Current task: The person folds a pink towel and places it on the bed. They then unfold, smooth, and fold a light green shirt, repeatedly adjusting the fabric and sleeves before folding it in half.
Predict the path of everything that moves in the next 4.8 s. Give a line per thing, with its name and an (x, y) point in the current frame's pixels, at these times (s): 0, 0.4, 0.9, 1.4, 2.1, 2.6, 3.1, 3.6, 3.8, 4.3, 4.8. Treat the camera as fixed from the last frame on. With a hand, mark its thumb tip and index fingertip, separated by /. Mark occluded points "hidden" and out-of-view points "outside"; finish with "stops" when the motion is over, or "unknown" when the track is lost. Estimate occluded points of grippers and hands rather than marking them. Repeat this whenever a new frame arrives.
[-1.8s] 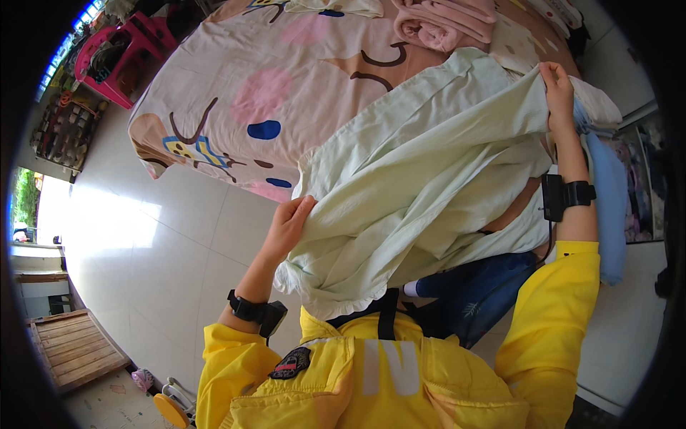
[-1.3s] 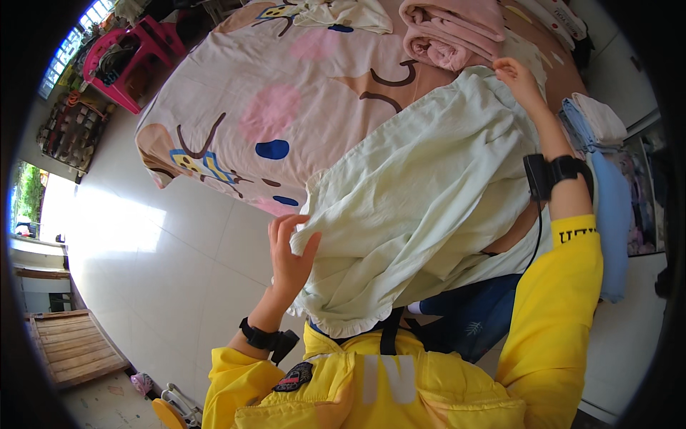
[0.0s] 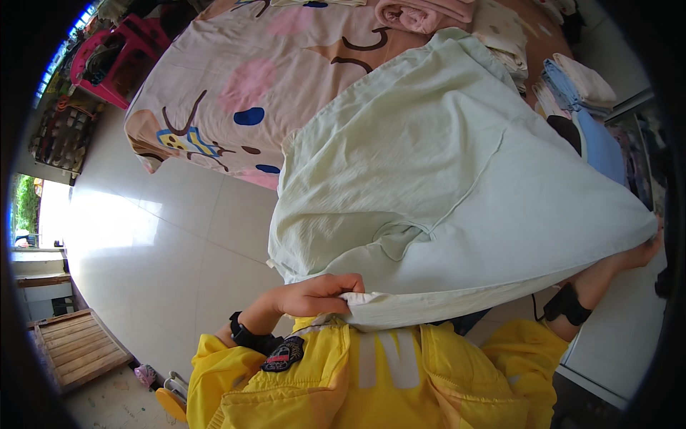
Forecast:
light green shirt: (434, 188) (425, 183) (421, 182) (395, 169) (386, 172) (396, 168) (405, 161) (424, 173) (415, 163) (398, 158) (391, 162)
left hand: (346, 309)/(356, 305) (353, 301)/(370, 293) (346, 302)/(369, 295) (247, 252)/(260, 244) (267, 222)/(267, 201) (317, 191)/(309, 168) (339, 233)/(332, 219) (356, 287)/(362, 273) (338, 273)/(340, 257) (303, 211)/(293, 207) (304, 192)/(290, 180)
right hand: (650, 229)/(653, 216) (641, 210)/(640, 205) (636, 188)/(633, 180) (507, 47)/(505, 48) (472, 62)/(464, 51) (484, 64)/(477, 60) (618, 139)/(620, 138) (637, 172)/(638, 173) (619, 107)/(621, 109) (487, 35)/(481, 26) (456, 35)/(452, 33)

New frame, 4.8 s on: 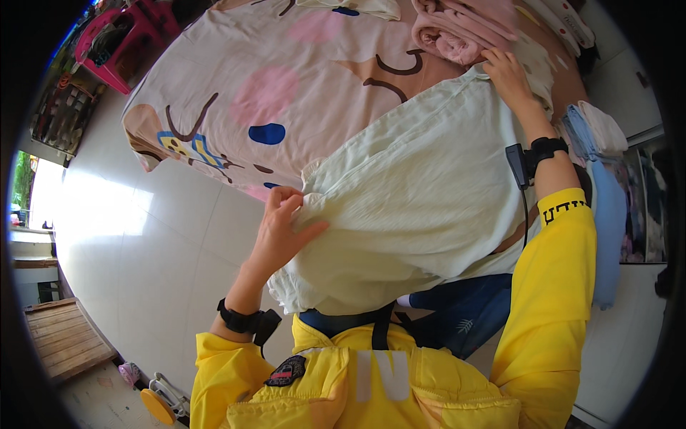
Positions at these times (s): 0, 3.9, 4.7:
light green shirt: (413, 198) (375, 276) (420, 144)
left hand: (319, 222)/(305, 207) (110, 175)/(115, 153) (251, 37)/(245, 29)

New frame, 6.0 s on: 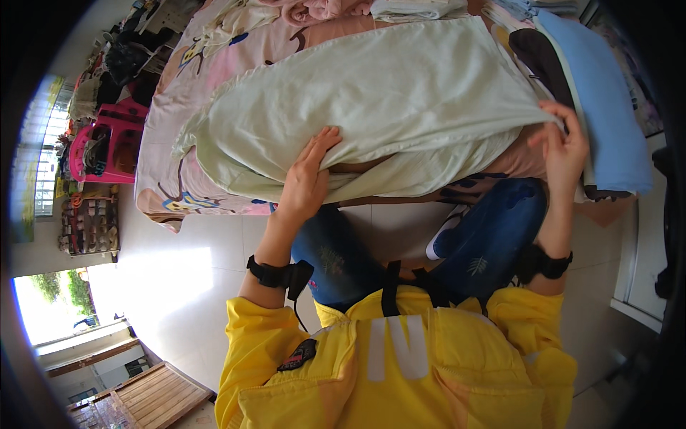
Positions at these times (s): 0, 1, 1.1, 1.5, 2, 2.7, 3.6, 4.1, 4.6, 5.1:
light green shirt: (370, 107) (312, 129) (312, 131) (308, 133) (309, 137) (322, 137) (315, 141) (297, 174) (286, 216) (280, 197)
left hand: (321, 170)/(336, 137) (306, 194)/(326, 182) (306, 199)/(323, 189) (307, 231)/(311, 215) (332, 249)/(338, 230) (273, 249)/(280, 240) (310, 288)/(286, 260) (363, 312)/(371, 293) (369, 313)/(369, 288) (373, 314)/(368, 304)
right hand: (547, 118)/(543, 109) (407, 261)/(405, 251) (400, 295)/(399, 275) (347, 236)/(347, 202) (337, 226)/(331, 215) (404, 275)/(393, 243) (379, 291)/(374, 261) (403, 330)/(377, 294) (401, 340)/(369, 261) (386, 316)/(336, 234)

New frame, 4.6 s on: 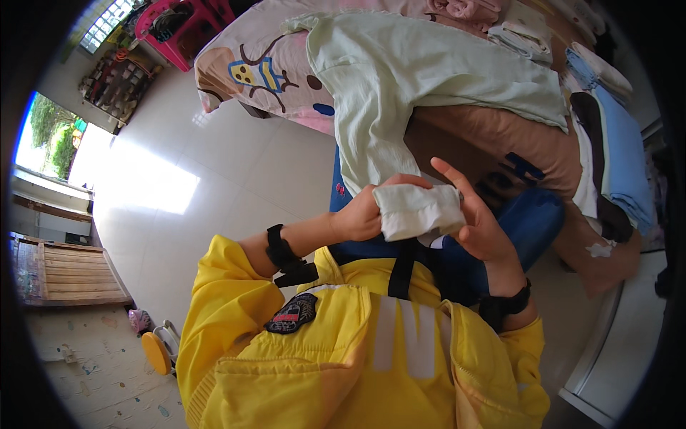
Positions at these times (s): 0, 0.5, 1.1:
light green shirt: (407, 73) (405, 65) (403, 58)
left hand: (409, 219)/(424, 189) (419, 215)/(410, 212) (410, 213)/(416, 213)
right hand: (455, 235)/(435, 165) (430, 225)/(423, 123) (455, 207)/(413, 155)

